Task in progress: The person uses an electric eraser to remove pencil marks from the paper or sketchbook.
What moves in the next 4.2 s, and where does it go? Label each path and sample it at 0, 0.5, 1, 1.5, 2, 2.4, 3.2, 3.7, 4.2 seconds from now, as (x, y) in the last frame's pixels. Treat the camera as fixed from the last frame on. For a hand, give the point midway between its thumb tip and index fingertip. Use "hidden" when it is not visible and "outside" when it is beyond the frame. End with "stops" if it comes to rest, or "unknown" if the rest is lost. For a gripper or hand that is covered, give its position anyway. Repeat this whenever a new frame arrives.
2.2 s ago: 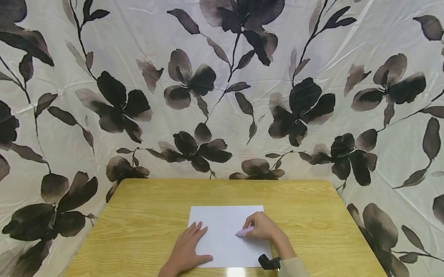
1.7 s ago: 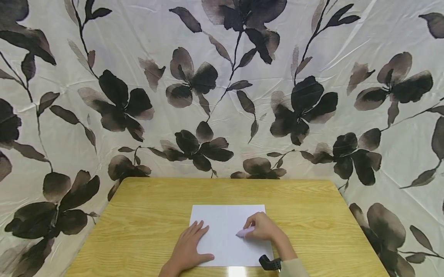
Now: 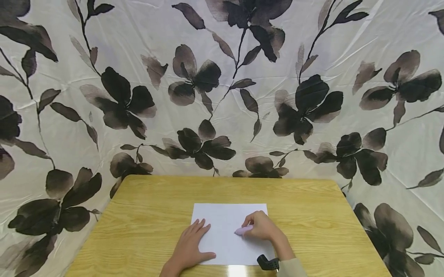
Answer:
lilac electric eraser: (243, 229) (246, 229) (246, 229) (248, 225) (249, 228) (249, 230) (261, 220) (279, 220) (287, 219)
right hand: (236, 231) (238, 230) (239, 229) (241, 226) (242, 230) (242, 232) (252, 219) (271, 217) (279, 218)

